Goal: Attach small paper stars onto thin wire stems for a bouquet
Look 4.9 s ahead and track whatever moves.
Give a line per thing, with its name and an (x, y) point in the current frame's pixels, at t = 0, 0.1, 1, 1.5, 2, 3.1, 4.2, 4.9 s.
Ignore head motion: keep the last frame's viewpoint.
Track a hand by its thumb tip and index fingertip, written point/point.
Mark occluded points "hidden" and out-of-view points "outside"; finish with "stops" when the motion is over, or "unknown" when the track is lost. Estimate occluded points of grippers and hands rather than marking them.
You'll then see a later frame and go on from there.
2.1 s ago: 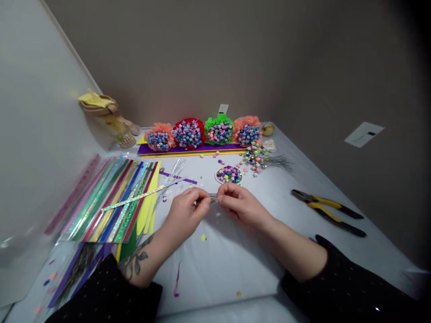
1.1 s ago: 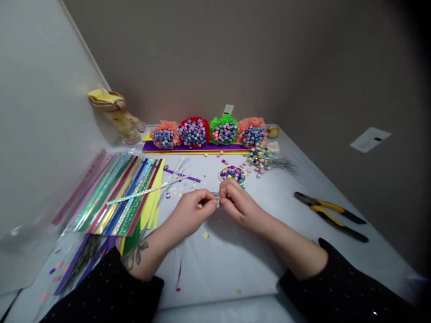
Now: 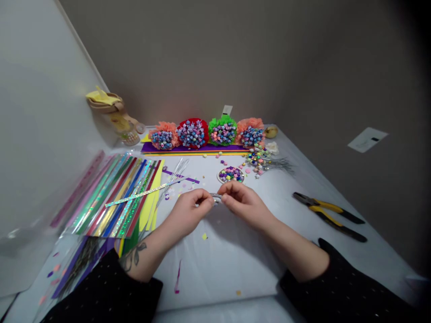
left hand: (212, 201)/(212, 208) (213, 200)/(213, 207) (214, 199)/(213, 207) (215, 200)/(214, 210) (215, 199)/(214, 209) (216, 207)/(223, 200) stops
right hand: (221, 199)/(221, 200) (220, 198)/(222, 202) (219, 200)/(221, 204) (220, 202)/(223, 205) (220, 198)/(222, 204) (220, 202)/(223, 206) (222, 201)/(218, 205) (222, 204)/(217, 209)

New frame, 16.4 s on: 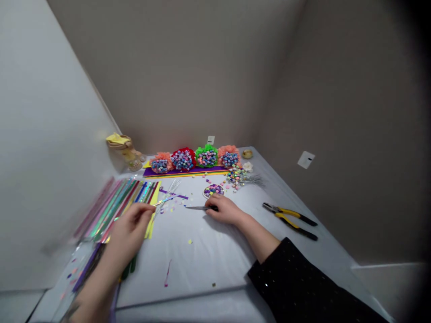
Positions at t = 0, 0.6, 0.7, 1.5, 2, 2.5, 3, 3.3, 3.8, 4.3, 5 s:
bundle of thin silver wires: (164, 198) (167, 198) (167, 197) (136, 176) (120, 157) (148, 173) outside (148, 210) (181, 195) (184, 199) (179, 201)
silver holographic paper strip: (158, 205) (158, 205) (147, 208) (157, 222) (157, 222) (157, 222) (141, 235) stops
left hand: (153, 209)/(155, 207) (175, 197)/(170, 200) (174, 194)/(169, 197) (148, 179)/(148, 176) (149, 178)/(149, 173) (165, 191)/(167, 188) (17, 209)/(23, 199) (152, 205)/(156, 202) (187, 204)/(187, 207) (182, 204)/(182, 205) (184, 208)/(183, 214)
right hand: (209, 212)/(206, 209) (209, 212)/(207, 209) (209, 212)/(206, 209) (209, 213)/(206, 211) (207, 205)/(204, 203) (184, 215)/(183, 193) (141, 219)/(141, 213) (170, 206)/(166, 209) (185, 211)/(184, 211) (186, 207)/(191, 211) (184, 212)/(188, 219)

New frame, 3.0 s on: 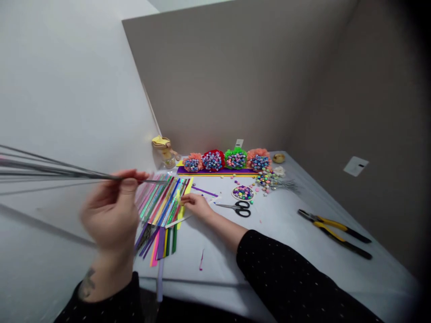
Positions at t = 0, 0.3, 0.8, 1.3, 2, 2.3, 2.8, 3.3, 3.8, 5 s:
bundle of thin silver wires: (84, 174) (195, 196) (215, 190) (218, 194) (214, 195) (214, 196) (216, 197) (217, 196) (212, 195) (218, 202)
left hand: (135, 177)/(135, 171) (199, 192)/(199, 190) (221, 198)/(221, 201) (215, 197)/(215, 199) (219, 201)/(217, 206) (218, 201)/(217, 206) (218, 202)/(218, 207) (217, 199)/(217, 198) (216, 198)/(217, 200) (219, 201)/(221, 204)
right hand: (181, 206)/(180, 201) (207, 197)/(203, 200) (219, 204)/(218, 204) (221, 200)/(224, 205) (220, 204)/(222, 211) (220, 208)/(224, 213) (221, 209)/(224, 215) (223, 209)/(225, 212) (221, 210)/(223, 214) (221, 209)/(222, 213)

